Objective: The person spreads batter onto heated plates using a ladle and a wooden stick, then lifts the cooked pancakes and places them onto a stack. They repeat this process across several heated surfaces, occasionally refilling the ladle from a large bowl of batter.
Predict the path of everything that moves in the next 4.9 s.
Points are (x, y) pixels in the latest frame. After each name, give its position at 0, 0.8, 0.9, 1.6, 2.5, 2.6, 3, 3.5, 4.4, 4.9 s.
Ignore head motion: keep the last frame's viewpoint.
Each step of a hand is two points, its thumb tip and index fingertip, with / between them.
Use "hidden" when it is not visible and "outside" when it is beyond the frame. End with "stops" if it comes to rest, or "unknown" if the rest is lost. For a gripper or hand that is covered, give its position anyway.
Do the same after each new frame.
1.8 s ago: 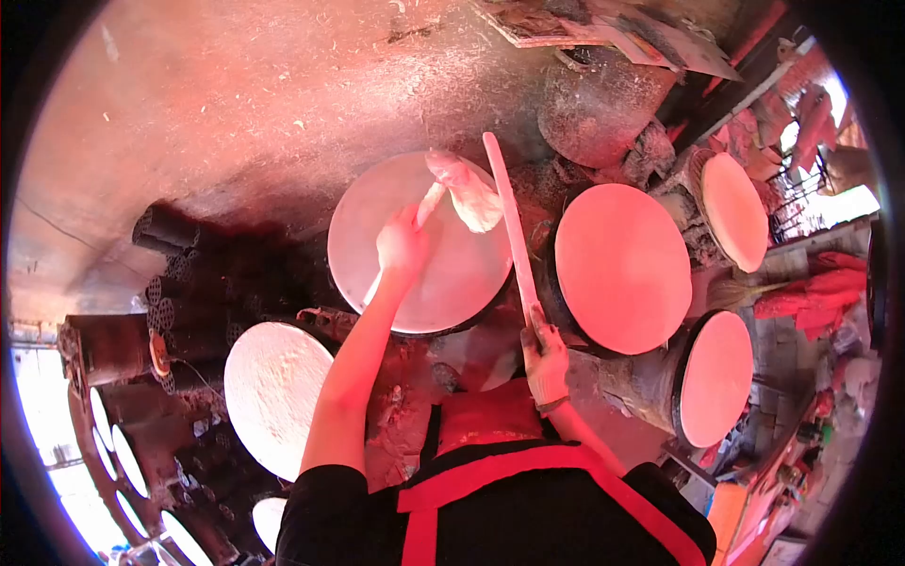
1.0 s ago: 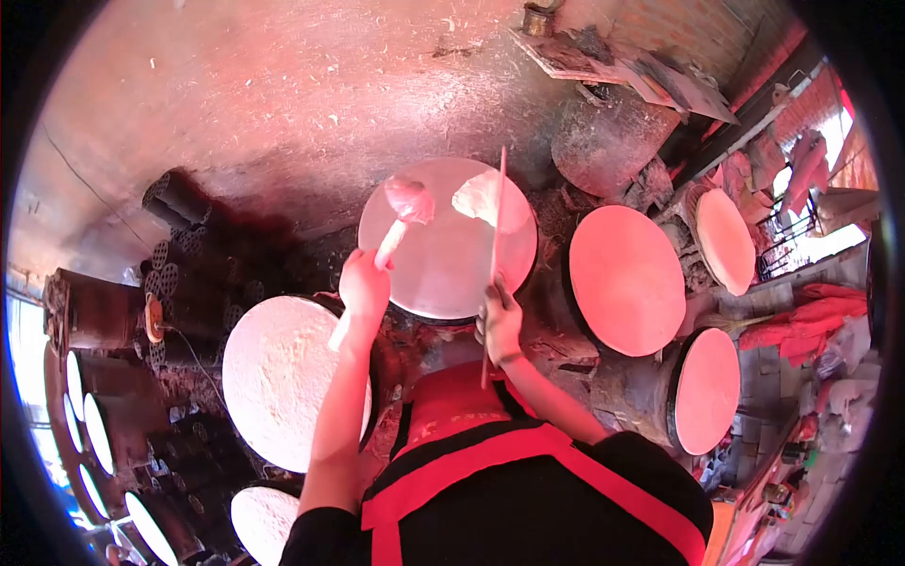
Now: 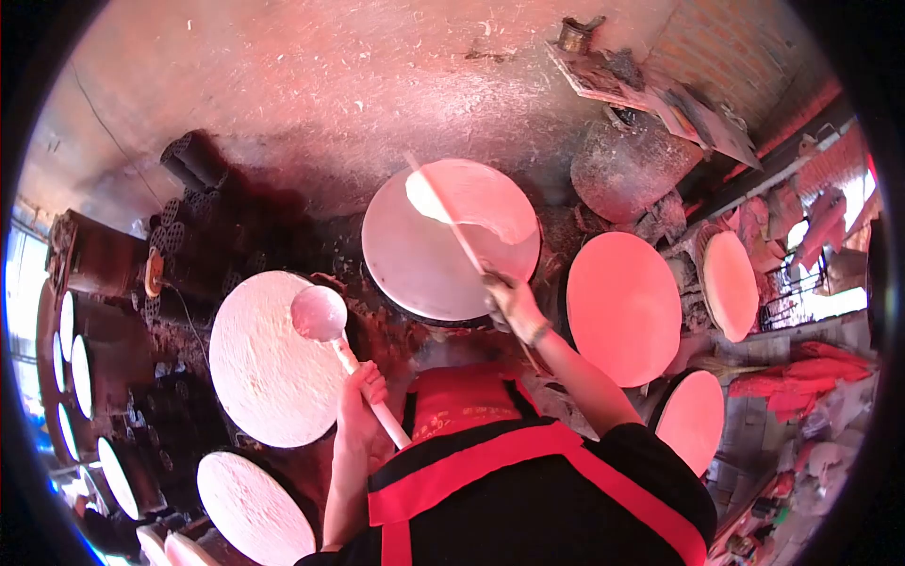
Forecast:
ladle with wooden handle: (351, 362) (379, 397) (381, 396) (408, 429) (346, 431) (332, 447) (326, 466) (366, 456) (480, 404) (445, 407)
long flat wooden stick: (472, 255) (480, 227) (472, 244) (484, 211) (487, 316) (402, 306) (408, 336) (419, 343) (536, 263) (484, 301)
left hand: (368, 362)/(366, 368) (398, 389)/(398, 386) (401, 390)/(401, 385) (428, 422)/(428, 416) (366, 441)/(365, 434) (353, 458)/(352, 448) (348, 480)/(347, 467) (387, 470)/(385, 455) (497, 412)/(493, 418) (457, 414)/(456, 413)
right hand: (487, 277)/(482, 269) (507, 248)/(500, 246) (501, 263)/(488, 251) (520, 232)/(505, 229) (493, 368)/(473, 362) (411, 335)/(400, 328) (411, 359)/(408, 349) (435, 367)/(429, 362) (541, 275)/(535, 264) (489, 323)/(484, 308)

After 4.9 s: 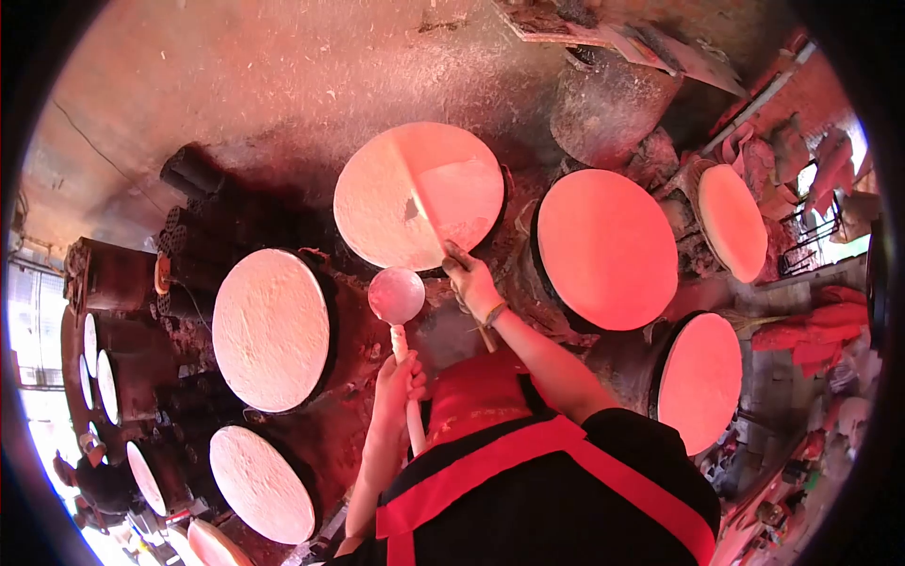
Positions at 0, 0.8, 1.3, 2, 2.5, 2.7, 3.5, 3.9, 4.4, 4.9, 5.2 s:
ladle with wooden handle: (402, 348) (378, 316) (369, 286) (393, 388) (492, 353) (536, 342) (524, 314) (551, 317) (518, 315) (538, 311) (589, 329)
long flat wooden stick: (440, 243) (453, 259) (452, 277) (480, 280) (676, 339) (690, 337) (661, 327) (577, 438) (661, 307) (612, 374) (540, 507)
left hand: (413, 354)/(414, 354) (389, 317)/(387, 322) (374, 263)/(373, 265) (403, 388)/(399, 392) (494, 355)/(497, 355) (535, 344)/(540, 344) (525, 317)/(529, 318) (551, 319)/(557, 321) (514, 316)/(524, 319) (536, 311)/(544, 314) (590, 331)/(594, 333)
right hand: (446, 263)/(442, 251) (490, 303)/(484, 285) (466, 291)/(457, 278) (503, 354)/(523, 331) (659, 383)/(647, 373) (677, 374)/(663, 365) (635, 345)/(638, 348) (558, 463)/(570, 457) (642, 331)/(638, 331) (589, 409)/(576, 412) (519, 530)/(509, 532)

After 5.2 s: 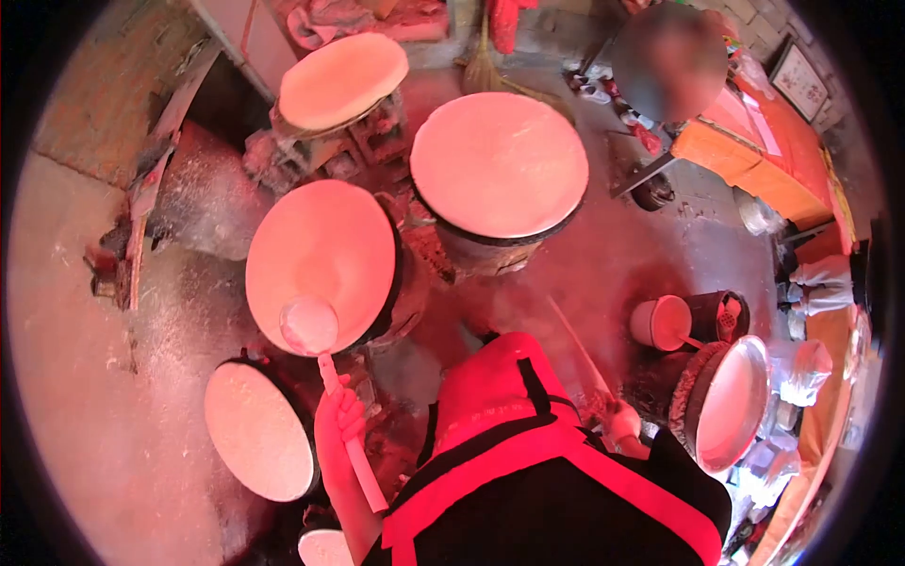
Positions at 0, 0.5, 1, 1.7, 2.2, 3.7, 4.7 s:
ladle with wooden handle: (334, 388) (397, 318) (432, 322) (336, 247) (259, 257) (758, 369) (795, 400)
long flat wooden stick: (594, 371) (516, 139) (391, 211) (400, 81) (407, 28) (733, 451) (771, 412)
thin round pancake: (499, 166) (499, 166) (497, 161) (426, 17) (342, 80) hidden hidden
left hand: (334, 390)/(343, 377) (396, 317)/(405, 304) (430, 319)/(429, 308) (337, 246)/(341, 237) (260, 257)/(265, 249) (755, 370)/(755, 380) (800, 402)/(795, 405)
right hand: (610, 402)/(612, 408) (587, 188)/(577, 176) (469, 200)/(469, 194) outside (389, 49)/(393, 55) (735, 435)/(730, 421) (739, 397)/(758, 413)

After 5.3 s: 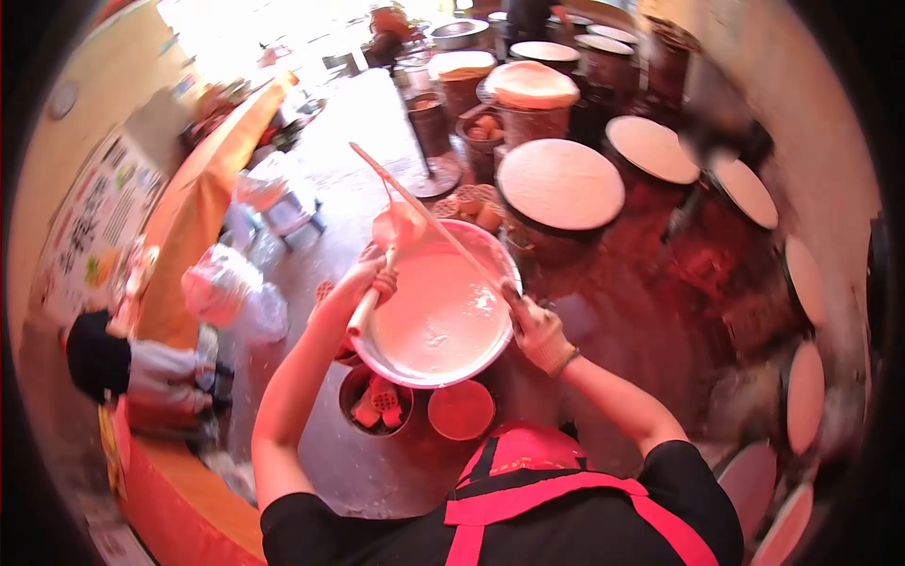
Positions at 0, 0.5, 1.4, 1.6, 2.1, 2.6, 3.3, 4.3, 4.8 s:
ladle with wooden handle: (383, 272) (639, 367) (742, 545) (758, 538) (783, 457) (760, 388) (740, 404) (710, 447) (700, 446)
long flat wooden stick: (447, 236) (694, 397) outside outside (715, 552) (746, 521) (729, 547) (739, 532) (747, 532)
left hand: (385, 257)/(394, 267) (636, 371)/(631, 375) (737, 549)/(742, 542) (755, 543)/(755, 539) (773, 469)/(771, 462) (753, 403)/(750, 401) (735, 421)/(731, 419) (706, 465)/(705, 459) (692, 468)/(687, 462)
right hand: (515, 315)/(510, 280) (658, 485)/(683, 471) outside outside (710, 548)/(705, 550) (740, 523)/(737, 524) (714, 547)/(711, 548) (718, 563)/(719, 552) (730, 556)/(731, 546)

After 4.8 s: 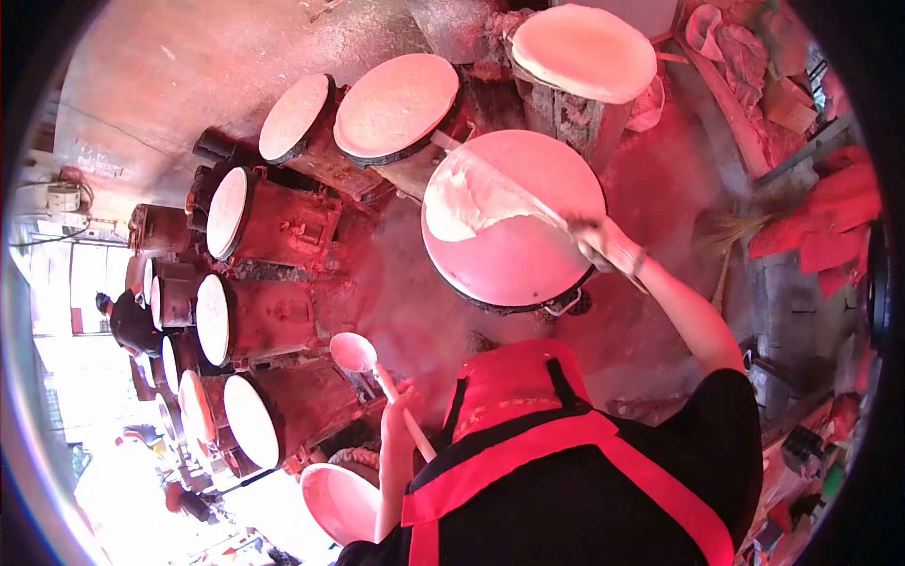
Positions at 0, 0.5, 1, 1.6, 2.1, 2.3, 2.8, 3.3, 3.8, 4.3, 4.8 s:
ladle with wooden handle: (385, 382) (382, 345) (333, 352) (319, 370) (338, 368) (351, 369) (389, 368) (413, 364) (441, 318) (424, 316) (349, 334)
long flat wooden stick: (537, 207) (545, 253) (447, 280) (440, 302) (464, 306) (508, 319) (566, 298) (541, 313) (547, 308) (539, 325) (510, 335)
left hand: (408, 388)/(409, 381) (401, 357)/(405, 348) (344, 367)/(350, 359) (329, 382)/(335, 374) (350, 384)/(356, 373) (364, 385)/(370, 375) (405, 385)/(410, 380) (411, 372)/(422, 373) (445, 320)/(448, 325) (429, 320)/(429, 325) (355, 330)/(359, 336)
right hand: (573, 232)/(562, 224) (569, 294)/(565, 279) (436, 327)/(437, 311) (431, 324)/(444, 310) (463, 344)/(468, 330) (502, 345)/(503, 333) (577, 333)/(574, 314) (538, 333)/(542, 317) (558, 367)/(560, 348) (540, 362)/(545, 340) (489, 377)/(500, 365)

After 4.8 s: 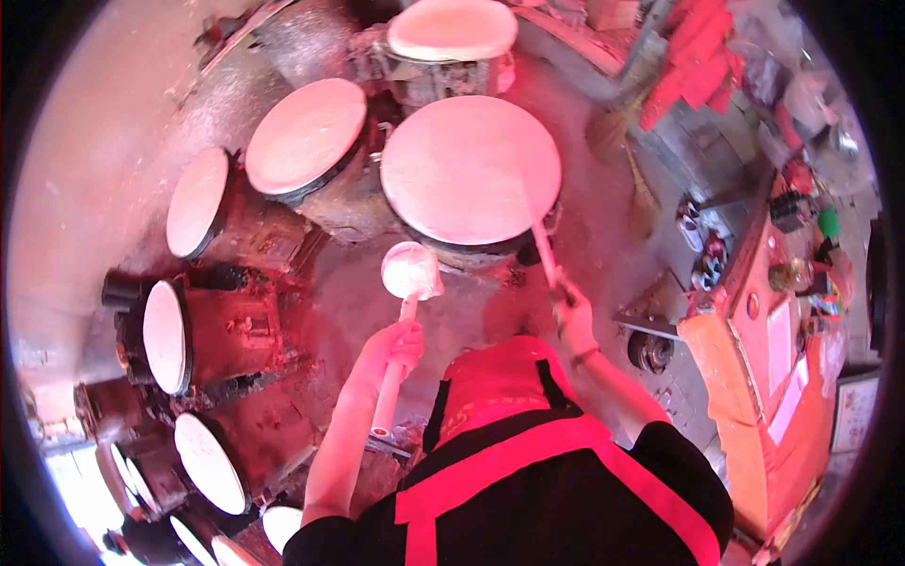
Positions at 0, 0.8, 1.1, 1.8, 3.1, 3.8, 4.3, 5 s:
ladle with wooden handle: (403, 328) (221, 269) (203, 236) (199, 137) (305, 104) (221, 160) (205, 197) (214, 223)
long flat wooden stick: (543, 248) (251, 193) (232, 152) (498, 15) (357, 102) (312, 137) (294, 142) (315, 115)
thin round pancake: (305, 136) (305, 136) (299, 130) (438, 22) (424, 23) stops
left hand: (408, 319)/(415, 324) (219, 268)/(228, 269) (202, 235)/(211, 235) (196, 137)/(206, 135) (299, 115)/(301, 111) (226, 159)/(225, 163) (212, 197)/(214, 202) (223, 219)/(226, 220)
right hand: (551, 295)/(549, 283) (289, 190)/(285, 175) (273, 137)/(282, 136) (479, 19)/(479, 26) (342, 137)/(357, 130) (297, 163)/(312, 157) (288, 146)/(304, 145) (313, 127)/(325, 124)

